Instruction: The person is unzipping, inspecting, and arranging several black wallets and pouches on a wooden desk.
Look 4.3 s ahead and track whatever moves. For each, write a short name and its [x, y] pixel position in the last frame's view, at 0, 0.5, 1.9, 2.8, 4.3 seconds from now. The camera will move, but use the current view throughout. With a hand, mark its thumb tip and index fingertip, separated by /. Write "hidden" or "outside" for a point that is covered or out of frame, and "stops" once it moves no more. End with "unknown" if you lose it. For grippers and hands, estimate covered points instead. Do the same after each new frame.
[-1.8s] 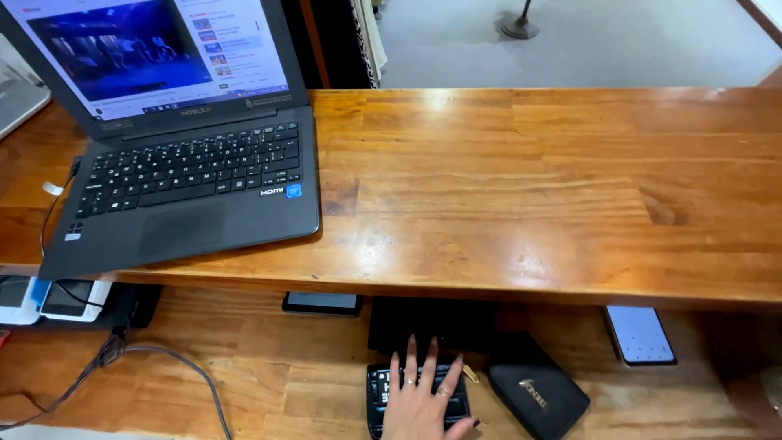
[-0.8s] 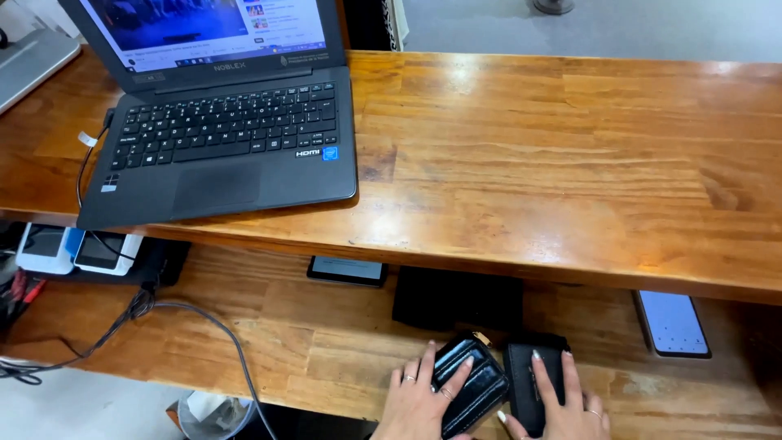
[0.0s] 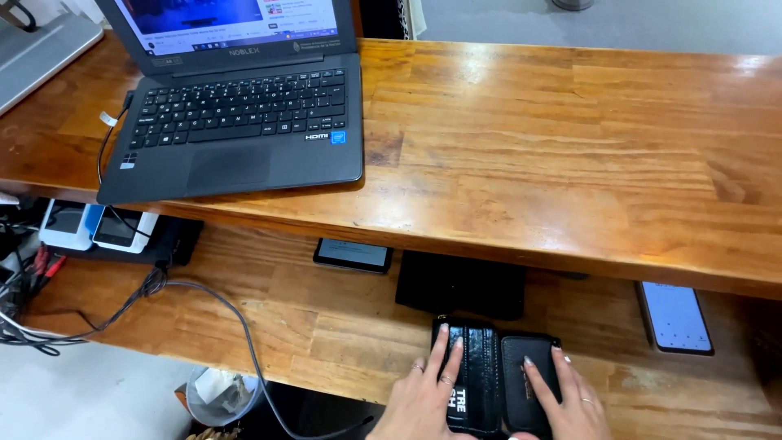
glossy black TRESHER wallet: [466, 376] [468, 381] [447, 356] [444, 367] [460, 366]
black fabric wallet: hidden hidden [555, 307] [564, 301] [574, 301]
left hand: [485, 435]/[458, 340] [507, 396]/[510, 297] [472, 422]/[467, 335] [476, 347]/[458, 270] [481, 412]/[455, 334]
right hand: [512, 427]/[529, 358] [547, 270]/[568, 232] [498, 399]/[520, 343] [488, 320]/[494, 277] [507, 428]/[537, 370]

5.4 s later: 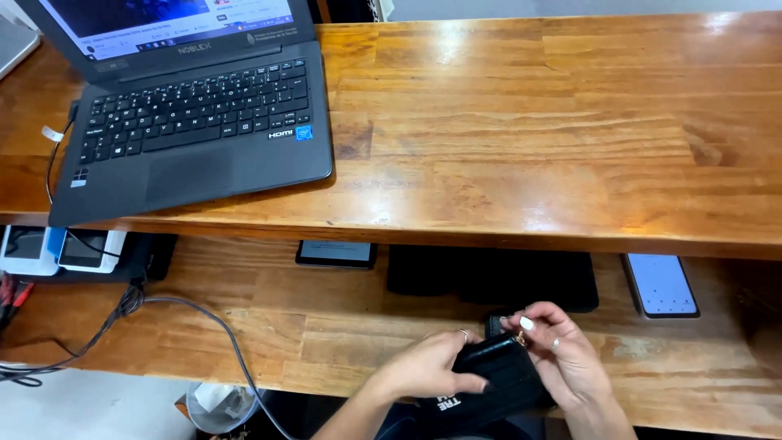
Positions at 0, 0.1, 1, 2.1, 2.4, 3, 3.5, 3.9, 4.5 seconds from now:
glossy black TRESHER wallet: [486, 383] [490, 383] [482, 334] [496, 367] [499, 373] [493, 355] [473, 345] [451, 328] [467, 341]
left hand: [483, 387]/[484, 354] [488, 378]/[492, 363] [445, 302]/[466, 303] [520, 397]/[451, 296] [509, 391]/[470, 300] [468, 372]/[473, 331] [453, 313]/[464, 313] [424, 299]/[450, 304] [479, 344]/[421, 282]
right hand: [524, 327]/[526, 312] [526, 325]/[535, 305] [536, 393]/[542, 388] [523, 435]/[508, 362] [514, 418]/[543, 361] [540, 366]/[550, 326] [511, 419]/[540, 397] [499, 391]/[501, 397] [526, 393]/[528, 350]

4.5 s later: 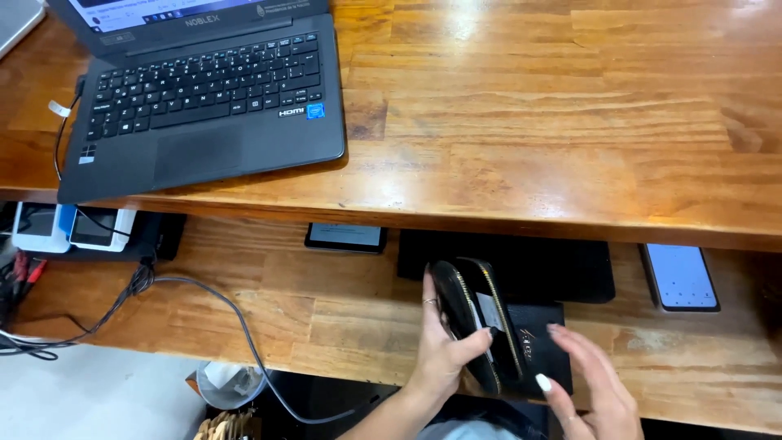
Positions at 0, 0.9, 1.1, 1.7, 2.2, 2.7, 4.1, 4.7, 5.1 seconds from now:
glossy black TRESHER wallet: [478, 328] [517, 371] [518, 365] [511, 343] [509, 340] [509, 356] [482, 327] [482, 322] [495, 322]
left hand: [490, 331]/[431, 266] [503, 373]/[486, 290] [510, 367]/[485, 279] [500, 358]/[477, 255] [505, 354]/[475, 253] [487, 356]/[490, 281] [467, 330]/[439, 267] [483, 325]/[448, 262] [495, 337]/[449, 264]
right hand: [536, 380]/[539, 337] [571, 376]/[561, 317] [522, 385]/[541, 315] [542, 367]/[571, 309] [535, 363]/[568, 307] [497, 387]/[518, 318] [550, 393]/[528, 345] [549, 375]/[553, 343] [517, 344]/[547, 329]

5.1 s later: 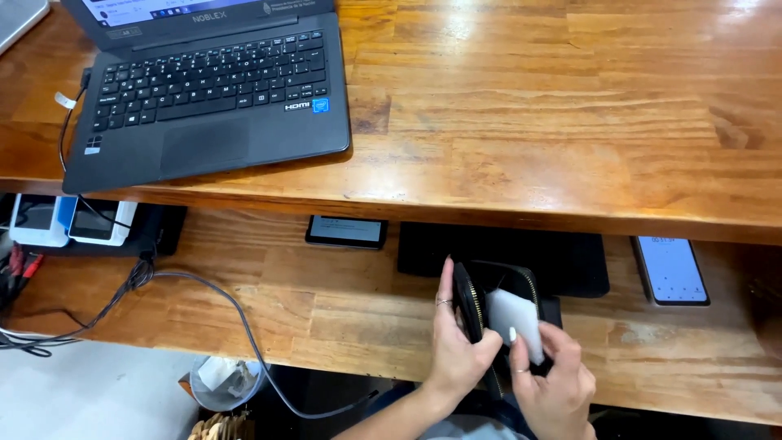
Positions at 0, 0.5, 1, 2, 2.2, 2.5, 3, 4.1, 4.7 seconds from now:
glossy black TRESHER wallet: [495, 318] [481, 320] [497, 317] [497, 324] [515, 357] [513, 377] [506, 335] [476, 123] [476, 123]
black speckled wallet with round logo: [431, 248] [431, 248] [431, 248] [431, 248] [431, 248] [431, 248] [431, 248] [443, 285] [514, 342]
left hand: [495, 332]/[450, 261] [479, 316]/[435, 266] [472, 317]/[438, 267] [486, 333]/[483, 308] [511, 374]/[506, 326] [476, 377]/[503, 339] [483, 324]/[478, 266] [458, 318]/[430, 256] [499, 393]/[475, 306]
right hand: [517, 340]/[546, 324] [491, 384]/[500, 314] [504, 355]/[526, 310] [590, 338]/[578, 365] [593, 351]/[588, 386] [557, 364]/[579, 400] [509, 395]/[501, 379] [566, 305]/[561, 272] [538, 341]/[534, 306]

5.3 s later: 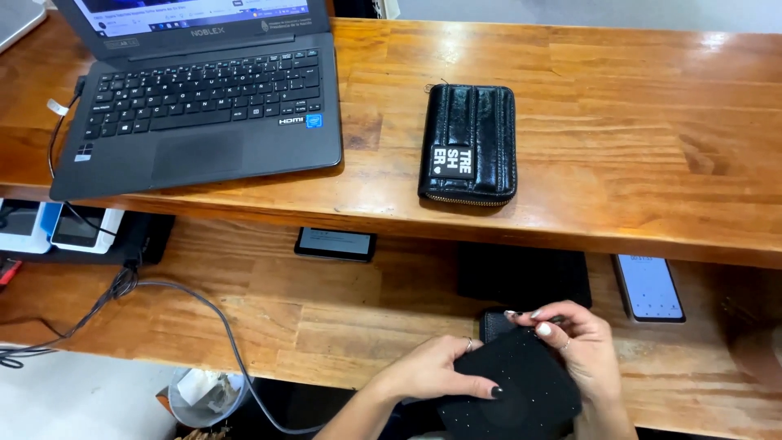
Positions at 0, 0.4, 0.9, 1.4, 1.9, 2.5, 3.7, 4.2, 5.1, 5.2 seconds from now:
black speckled wallet with round logo: [510, 386] [481, 353] [451, 317] [497, 358] [498, 368] [499, 369] [486, 349] stops
left hand: [494, 393]/[496, 377] [464, 333]/[469, 327] [426, 307]/[457, 308] [464, 339]/[458, 298] [494, 377]/[476, 300] [482, 373]/[474, 297] [476, 350]/[453, 290] [479, 356]/[460, 288] [470, 358]/[476, 329] [471, 357]/[469, 315]
right hand: [536, 330]/[538, 320] [557, 336]/[564, 330] [461, 381]/[470, 373] [540, 395]/[551, 335] [523, 394]/[517, 334] [520, 382]/[526, 324] [566, 378]/[595, 376] [545, 358]/[566, 359] [518, 363]/[537, 365] [504, 359]/[516, 357]

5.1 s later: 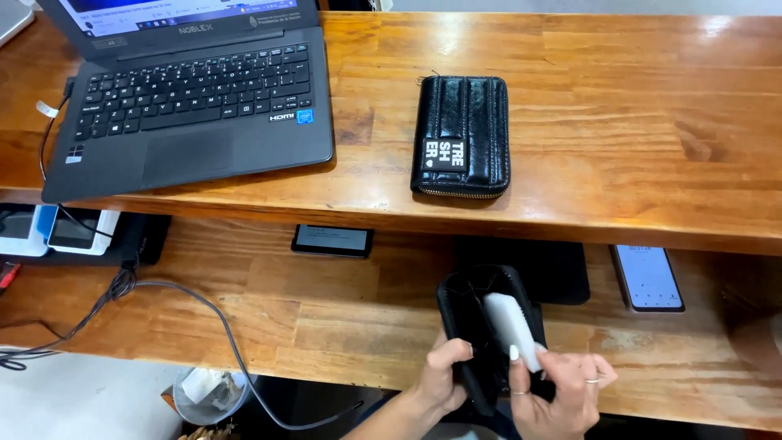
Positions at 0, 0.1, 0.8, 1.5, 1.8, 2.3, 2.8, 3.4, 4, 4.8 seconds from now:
black speckled wallet with round logo: [489, 336] [487, 337] [488, 326] [462, 303] [495, 359] [487, 360] [642, 240] [563, 138] stops
black speckled zip wallet: [489, 253] [489, 253] [489, 253] [489, 253] [489, 253] [489, 253] [489, 253] [489, 253] [469, 254] [494, 366]
left hand: [471, 350]/[477, 321] [472, 350]/[469, 308] [465, 324]/[453, 290] [446, 313]/[444, 289] [474, 374]/[473, 339] [476, 368]/[462, 325] [487, 373]/[474, 300] [481, 316]/[472, 293] [488, 283]/[467, 234] [502, 433]/[491, 298]
right hand: [519, 354]/[538, 356] [505, 350]/[517, 349] [507, 389]/[541, 322] [527, 359]/[522, 390] [557, 354]/[552, 387] [533, 399]/[524, 361] [632, 312]/[702, 275] [580, 180]/[594, 129] [484, 387]/[491, 333] [530, 312]/[515, 305]

